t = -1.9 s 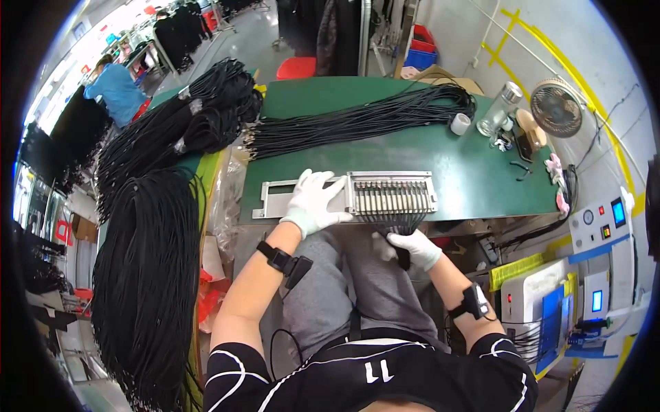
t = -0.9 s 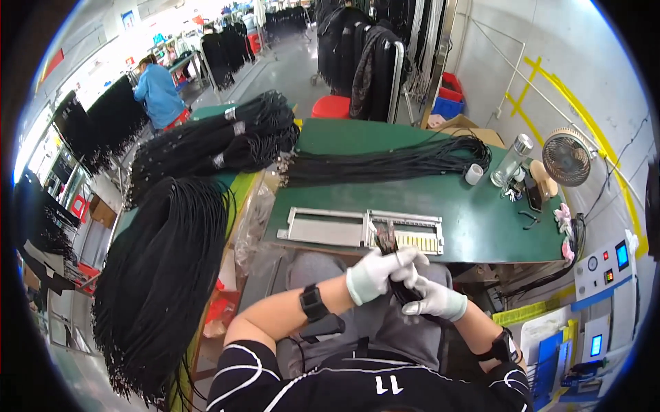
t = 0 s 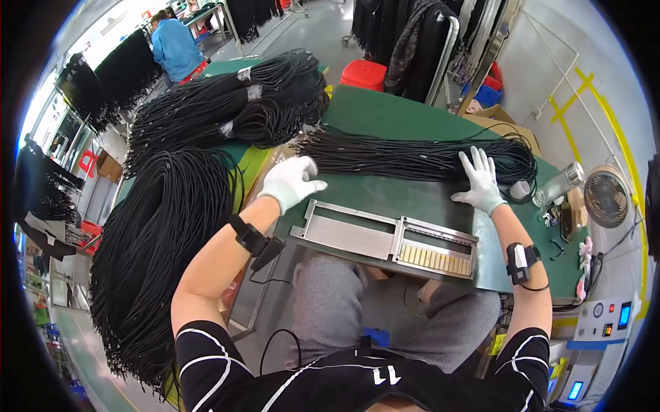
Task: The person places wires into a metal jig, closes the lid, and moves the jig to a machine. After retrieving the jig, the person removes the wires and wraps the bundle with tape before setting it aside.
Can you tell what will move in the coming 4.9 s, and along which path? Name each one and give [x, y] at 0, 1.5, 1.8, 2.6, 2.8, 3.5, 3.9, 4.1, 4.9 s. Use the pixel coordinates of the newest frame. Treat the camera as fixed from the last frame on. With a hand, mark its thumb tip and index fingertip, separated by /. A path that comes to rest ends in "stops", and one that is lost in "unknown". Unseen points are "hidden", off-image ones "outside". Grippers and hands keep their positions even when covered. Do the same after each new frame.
long looped bundle of black wires: [418, 160] [440, 165] [444, 164] [447, 182] [454, 187] [474, 200] [474, 200] [474, 200] [439, 190]
roll of clear tape: [520, 191] [546, 241] [549, 245] [549, 245] [544, 248] [532, 259] [529, 268] [547, 263] [508, 177]
left hand: [327, 188]/[318, 168] [337, 147]/[350, 113] [460, 132]/[442, 110] [484, 216]/[502, 173] [485, 215]/[506, 179] [507, 267]/[503, 267] [506, 282]/[503, 283] [495, 273]/[492, 274] [500, 210]/[500, 217]
right hand: [460, 197]/[467, 150] [533, 242]/[545, 230] [513, 238]/[524, 221] [545, 241]/[548, 231] [541, 249]/[546, 242] [518, 274]/[525, 243] [523, 268]/[513, 244] [547, 262]/[528, 246] [502, 183]/[502, 179]

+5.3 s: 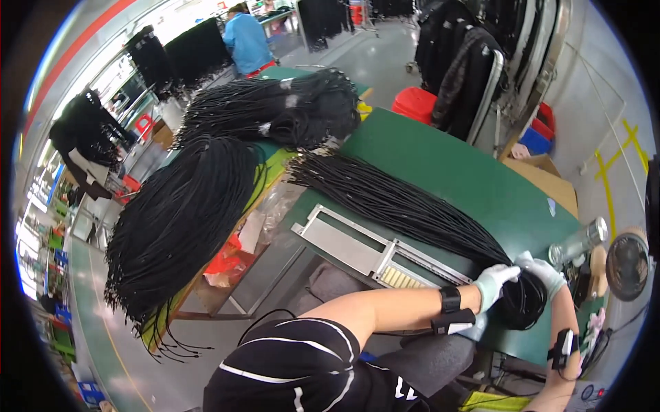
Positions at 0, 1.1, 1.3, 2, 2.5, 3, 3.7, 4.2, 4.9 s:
long looped bundle of black wires: [428, 218] [421, 222] [424, 226] [421, 210] [464, 247] [460, 252] [448, 245] [466, 239] [468, 242]
roll of clear tape: [524, 261] [509, 305] [506, 313] [490, 300] [522, 286] [517, 282] [525, 256] [503, 257] [516, 293]
left hand: [515, 269]/[513, 276] [517, 275]/[513, 283] [524, 256]/[523, 265] [514, 260]/[513, 268] [502, 274]/[500, 279] [499, 275]/[487, 283] [490, 283]/[495, 285] [490, 298]/[504, 274] [493, 300]/[483, 288]
right hand: [524, 258]/[517, 265] [534, 280]/[521, 281] [516, 289]/[504, 289] [498, 305]/[499, 288] [512, 295]/[527, 280] [508, 294]/[521, 273] [519, 258]/[519, 256] [502, 265]/[501, 261] [508, 296]/[514, 288]

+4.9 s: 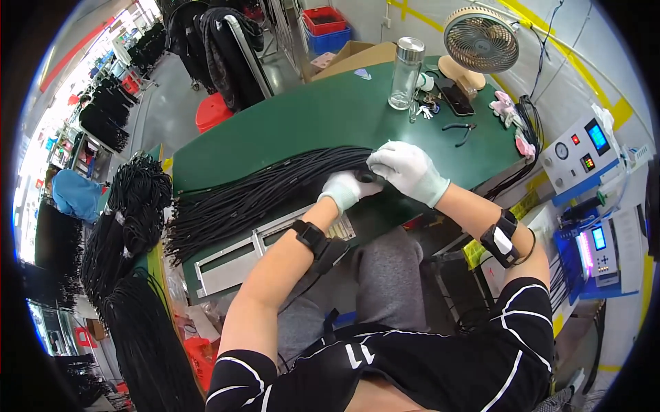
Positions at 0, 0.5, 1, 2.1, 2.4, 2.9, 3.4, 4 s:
long looped bundle of black wires: [299, 175] [307, 176] [309, 179] [330, 146] [285, 153] [285, 153] [229, 172] [102, 195]
roll of clear tape: [379, 165] [368, 175] [382, 132] [395, 251] [319, 155] [364, 107] [331, 141] [331, 141]
left hand: [377, 185]/[363, 185] [356, 156]/[374, 173] [357, 164]/[368, 158] [401, 220]/[406, 224] [300, 151]/[308, 138] [264, 197]/[271, 180] [205, 189]/[230, 165] [58, 250]/[61, 212]
right hand: [377, 173]/[374, 163] [376, 183]/[370, 165] [383, 159]/[376, 133] [346, 142]/[357, 125] [318, 155]/[313, 139] [353, 129]/[351, 106] [369, 129]/[345, 98] [332, 64]/[288, 30]

